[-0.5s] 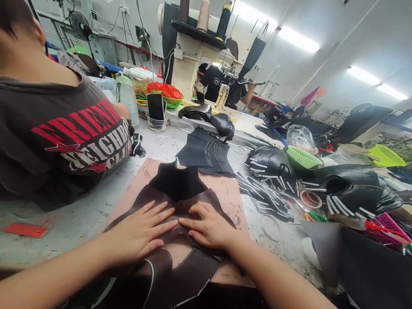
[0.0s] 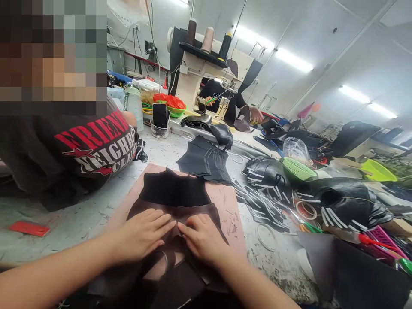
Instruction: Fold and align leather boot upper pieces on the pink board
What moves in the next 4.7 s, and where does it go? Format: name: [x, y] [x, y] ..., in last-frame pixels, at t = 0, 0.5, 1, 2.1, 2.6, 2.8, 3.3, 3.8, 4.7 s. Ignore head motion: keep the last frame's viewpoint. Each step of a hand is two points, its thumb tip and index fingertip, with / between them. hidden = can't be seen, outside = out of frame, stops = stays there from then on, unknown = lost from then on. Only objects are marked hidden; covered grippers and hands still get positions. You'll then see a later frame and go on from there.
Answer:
dark brown leather boot upper: [176, 225] [175, 231] [175, 234] [175, 236] [177, 237] [177, 239] stops
left hand: [164, 240]/[175, 225] [166, 245]/[171, 225] [170, 231]/[174, 214] [166, 236]/[179, 226] [167, 236]/[179, 225] [169, 232]/[181, 223] [166, 238]/[172, 219] [164, 242]/[173, 223] [157, 270]/[176, 252]
right hand: [183, 238]/[176, 226] [185, 234]/[177, 220] [182, 229]/[174, 215] [183, 219]/[184, 221] [188, 215]/[184, 211] [189, 218]/[181, 216] [182, 231]/[188, 206] [179, 243]/[172, 237] [191, 250]/[180, 246]

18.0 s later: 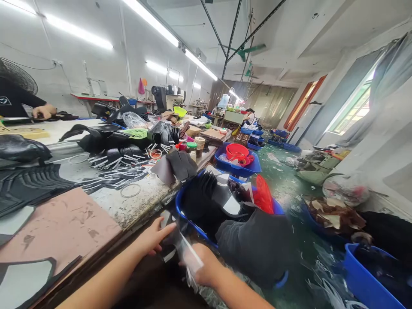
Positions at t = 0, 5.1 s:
black leather upper with white patches: [16, 268] outside
right hand: [184, 267]/[180, 267] [15, 304]/outside

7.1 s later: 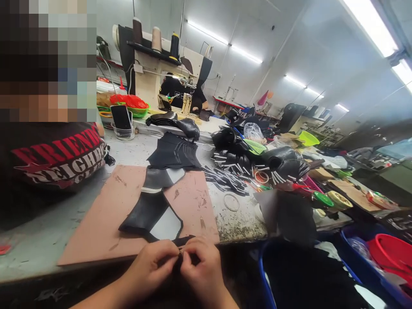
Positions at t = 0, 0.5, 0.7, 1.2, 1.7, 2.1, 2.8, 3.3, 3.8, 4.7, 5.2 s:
black leather upper with white patches: [154, 209] [154, 209] [154, 209] [168, 234] [171, 239] [167, 240] [170, 238] [173, 237] [177, 235] [161, 241] [184, 221]
black leather strip: [180, 252] [185, 239] [204, 252] [215, 222] [159, 208] [161, 215] [168, 215] [174, 214] [175, 213] [177, 211] [175, 203]
left hand: [175, 257]/[177, 266] [185, 232]/[177, 238] [200, 238]/[197, 247] [148, 260]/[166, 220] [158, 249]/[164, 233] [149, 253]/[160, 235] [153, 242]/[161, 232] [160, 246]/[167, 230] [181, 258]/[182, 225] [158, 205]/[155, 205] [172, 165]/[170, 162]
right hand: [186, 253]/[180, 258] [228, 288]/[230, 289] [214, 269]/[214, 253] [214, 219]/[211, 225] [162, 209]/[165, 213] [166, 214]/[171, 218] [178, 214]/[179, 213] [187, 209]/[191, 210] [189, 210]/[194, 210] [173, 230]/[178, 224] [194, 239]/[188, 234]

